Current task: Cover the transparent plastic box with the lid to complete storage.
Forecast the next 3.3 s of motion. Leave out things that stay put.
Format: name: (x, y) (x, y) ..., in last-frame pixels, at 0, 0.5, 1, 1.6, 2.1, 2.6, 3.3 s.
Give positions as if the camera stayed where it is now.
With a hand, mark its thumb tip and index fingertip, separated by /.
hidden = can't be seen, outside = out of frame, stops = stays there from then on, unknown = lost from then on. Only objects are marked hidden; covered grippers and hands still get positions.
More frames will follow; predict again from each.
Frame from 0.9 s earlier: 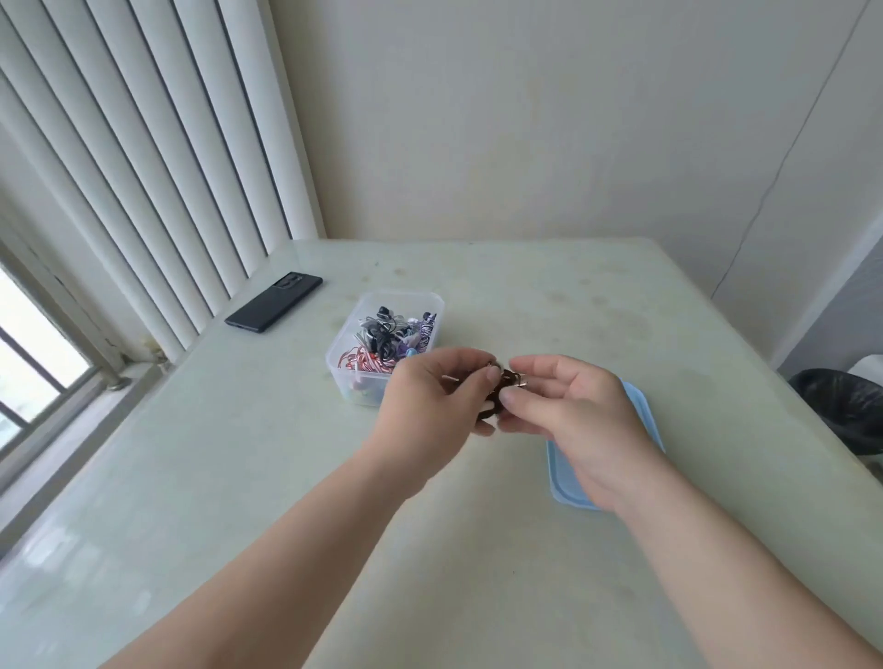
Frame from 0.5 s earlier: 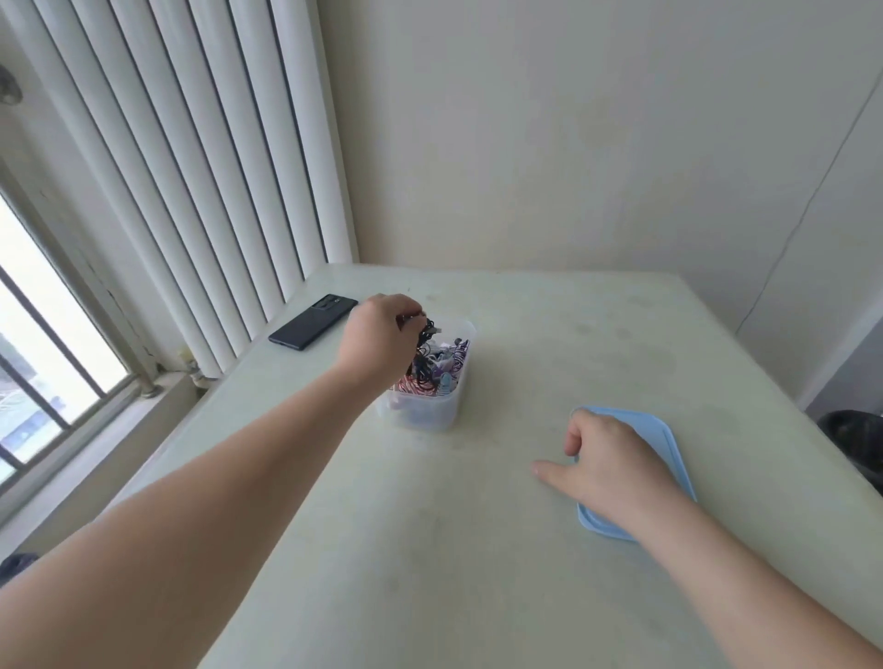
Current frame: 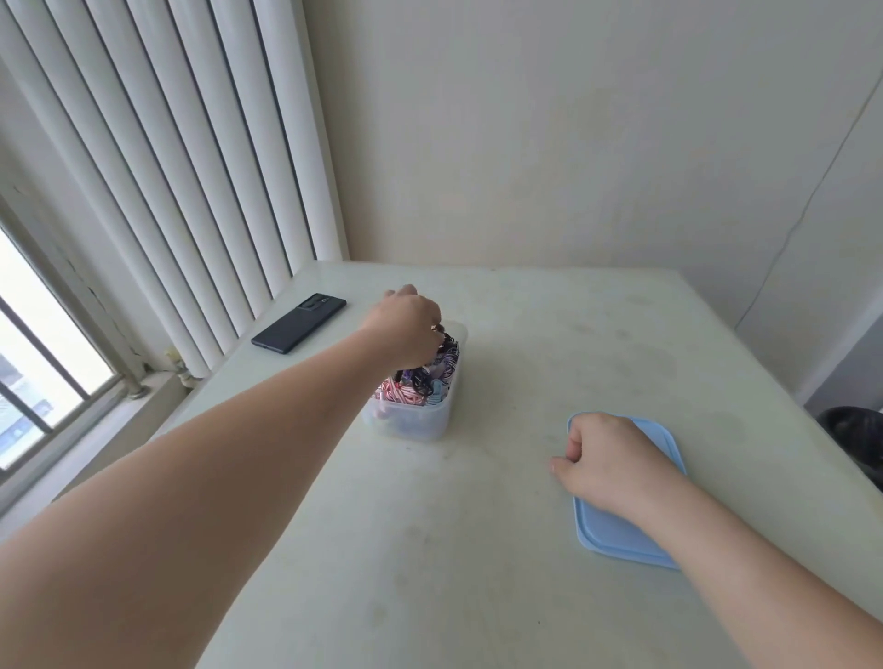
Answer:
transparent plastic box of cables: (418, 385) (416, 373) (416, 375) (472, 424) (472, 424) (462, 441) (463, 424)
light blue plastic lid: (631, 490) (648, 496) (626, 405) (529, 329) (459, 370) (457, 387) (458, 375)
left hand: (436, 330)/(438, 318) (462, 424)/(430, 404) (425, 403)/(426, 405) (493, 390)/(474, 312) (449, 412)/(477, 380) (467, 433)/(473, 400) (472, 426)/(472, 395)
right hand: (558, 458)/(576, 462) (602, 475)/(587, 478) (637, 342)/(658, 394) (602, 305)/(553, 314) (504, 365)/(517, 382) (504, 378)/(500, 388) (501, 364)/(488, 384)

